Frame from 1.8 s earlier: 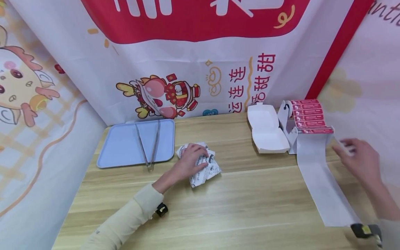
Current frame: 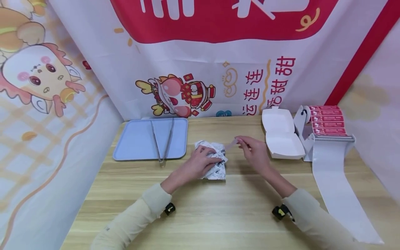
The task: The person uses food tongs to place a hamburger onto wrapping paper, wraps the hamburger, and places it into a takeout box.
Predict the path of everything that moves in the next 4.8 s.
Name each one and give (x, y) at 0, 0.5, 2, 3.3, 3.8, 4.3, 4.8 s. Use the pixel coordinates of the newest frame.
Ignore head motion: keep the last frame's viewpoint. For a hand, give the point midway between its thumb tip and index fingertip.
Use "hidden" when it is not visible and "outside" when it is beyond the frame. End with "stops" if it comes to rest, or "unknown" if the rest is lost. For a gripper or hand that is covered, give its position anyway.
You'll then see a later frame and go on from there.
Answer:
red sticker label: (231, 145) (223, 149) (222, 160) (222, 160) (222, 164) (221, 160) (219, 161)
left hand: (216, 162) (216, 162) (214, 161) (214, 161) (214, 161) (213, 159) (205, 147)
right hand: (234, 138) (225, 148) (218, 161) (219, 155) (216, 160) (242, 149) (272, 160)

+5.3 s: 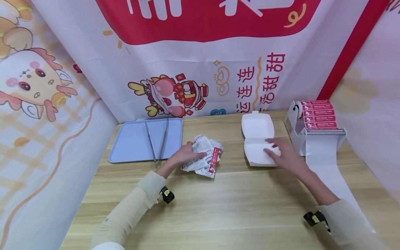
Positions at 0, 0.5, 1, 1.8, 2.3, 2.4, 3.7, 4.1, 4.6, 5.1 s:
hamburger wrapped in printed paper: (203, 156) (207, 164) (211, 169) (205, 168) (217, 152) (221, 150) (237, 152) (235, 153) stops
red sticker label: (214, 160) (214, 173) (217, 177) (211, 174) (221, 161) (225, 161) (232, 165) (233, 167) stops
clamshell takeout box: (260, 140) (256, 140) (251, 140) (244, 142) (235, 143) (236, 141) (233, 140) stops
left hand: (196, 148) (201, 159) (205, 164) (200, 157) (214, 141) (218, 141) (231, 148) (231, 151) (230, 153) (230, 155)
right hand: (261, 146) (268, 149) (264, 150) (257, 149) (245, 151) (244, 151) (230, 154) (230, 156) (235, 154) (241, 141)

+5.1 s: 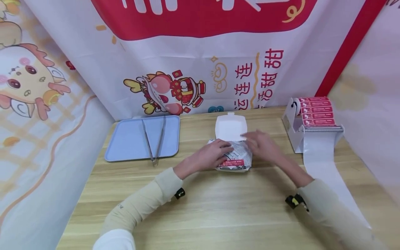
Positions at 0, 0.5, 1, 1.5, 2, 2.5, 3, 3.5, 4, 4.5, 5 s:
hamburger wrapped in printed paper: (233, 154) (233, 151) (231, 159) (210, 149) stops
red sticker label: (233, 163) (231, 164) (231, 164) (218, 164) (218, 164) hidden hidden hidden hidden hidden hidden
clamshell takeout box: (232, 139) (233, 139) (233, 143) (226, 155) stops
left hand: (227, 154) (227, 165) (225, 166) (213, 180) (218, 168) (219, 167) (218, 168) (218, 170) (218, 168) (218, 171) (219, 171)
right hand: (239, 139) (238, 115) (230, 127) (221, 156) (215, 157) (214, 161) (213, 161) (213, 162) (214, 163) stops

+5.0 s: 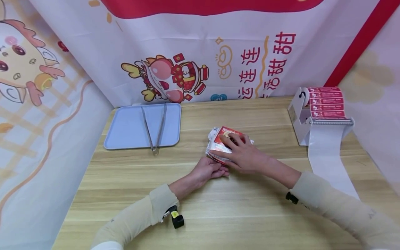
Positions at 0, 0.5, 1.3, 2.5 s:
left hand: (221, 164) (221, 166) (213, 168) (224, 162)

